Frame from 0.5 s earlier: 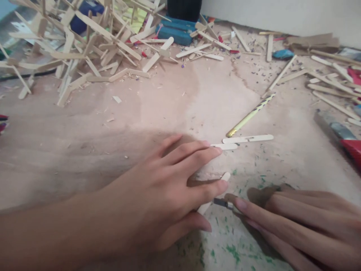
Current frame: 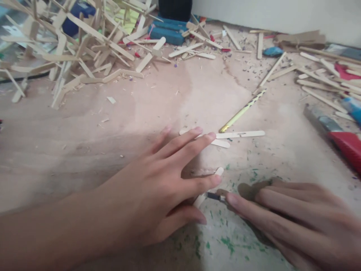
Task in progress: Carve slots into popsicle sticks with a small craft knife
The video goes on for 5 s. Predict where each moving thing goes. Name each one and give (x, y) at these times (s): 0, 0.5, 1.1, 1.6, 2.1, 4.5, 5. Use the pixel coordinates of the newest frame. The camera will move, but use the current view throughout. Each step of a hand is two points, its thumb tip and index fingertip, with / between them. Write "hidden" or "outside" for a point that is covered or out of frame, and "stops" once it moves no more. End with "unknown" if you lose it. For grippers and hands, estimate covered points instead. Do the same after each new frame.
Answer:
plain wooden popsicle stick: (205, 191) (203, 189) (203, 188) (205, 189) (203, 190) (218, 191) (216, 189)
slotted wooden popsicle stick: (205, 139) (204, 139) (206, 139) (206, 138) (205, 139) (206, 108) (206, 108)
left hand: (202, 209)/(219, 179) (200, 204)/(214, 179) (206, 217)/(214, 177) (209, 221)/(216, 177) (216, 234)/(210, 175) (197, 189)/(198, 193) (196, 190)/(197, 195)
right hand: (258, 212)/(224, 195) (254, 209)/(224, 195) (249, 209)/(220, 194) unknown

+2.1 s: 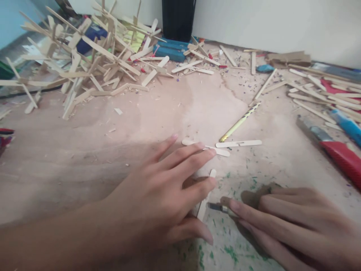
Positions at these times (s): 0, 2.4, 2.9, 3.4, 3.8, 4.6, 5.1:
craft knife with olive handle: (244, 217) hidden hidden (254, 205) (261, 191) hidden (263, 143)
plain wooden popsicle stick: (205, 198) (219, 199) (218, 197) (216, 199) (210, 182) (210, 177) (210, 181)
slotted wooden popsicle stick: (206, 148) (206, 119) stops
left hand: (219, 242)/(211, 182) (200, 197)/(200, 201) (199, 198)/(200, 203) (202, 200)/(195, 206) (191, 178)/(196, 186) (188, 172)/(192, 193) (189, 176)/(193, 189)

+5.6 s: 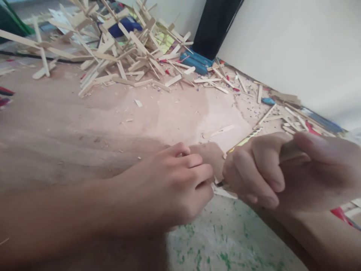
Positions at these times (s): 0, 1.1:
craft knife with olive handle: (265, 161) (272, 174)
plain wooden popsicle stick: (219, 191) (223, 202)

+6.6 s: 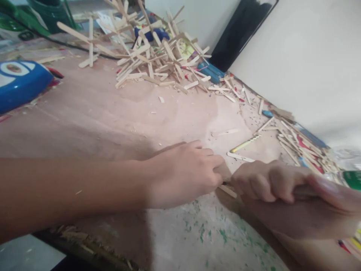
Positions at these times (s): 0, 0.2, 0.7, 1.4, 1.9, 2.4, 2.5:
craft knife with olive handle: (276, 188) (283, 200) (285, 179) (266, 213) (269, 198) (271, 186) (272, 187)
left hand: (203, 177)/(200, 186) (206, 175)/(203, 187) (208, 169)/(207, 185) (209, 172)/(209, 183) (210, 169)/(208, 184) (201, 168)/(209, 184) (198, 171)/(209, 185)
right hand: (343, 208)/(294, 216) (329, 189)/(289, 208) (286, 168)/(290, 201) (261, 216)/(247, 207) unknown

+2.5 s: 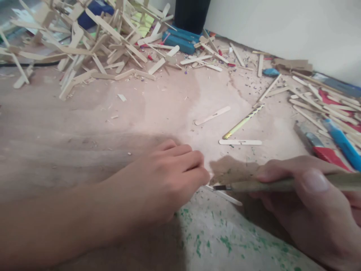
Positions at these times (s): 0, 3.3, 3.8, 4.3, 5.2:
craft knife with olive handle: (279, 184) hidden hidden (281, 216) hidden
plain wooden popsicle stick: (220, 193) (213, 193) (211, 192) (215, 195) (211, 174)
left hand: (183, 173)/(199, 187) (199, 189)/(199, 206) (192, 193)/(187, 209) (196, 190)/(191, 204) (189, 179)/(187, 195)

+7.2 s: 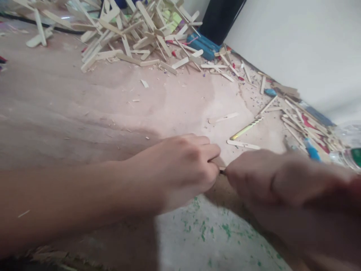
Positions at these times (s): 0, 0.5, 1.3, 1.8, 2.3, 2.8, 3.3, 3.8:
craft knife with olive handle: (286, 171) (294, 172) (309, 144) (299, 146) (268, 139) (264, 141) (280, 154) (277, 156)
left hand: (201, 171)/(196, 186) (203, 166)/(199, 183) (205, 155)/(200, 172) (207, 160)/(204, 173) (206, 160)/(206, 171) (208, 161)/(205, 172) (206, 160)/(207, 174) (201, 161)/(207, 175)

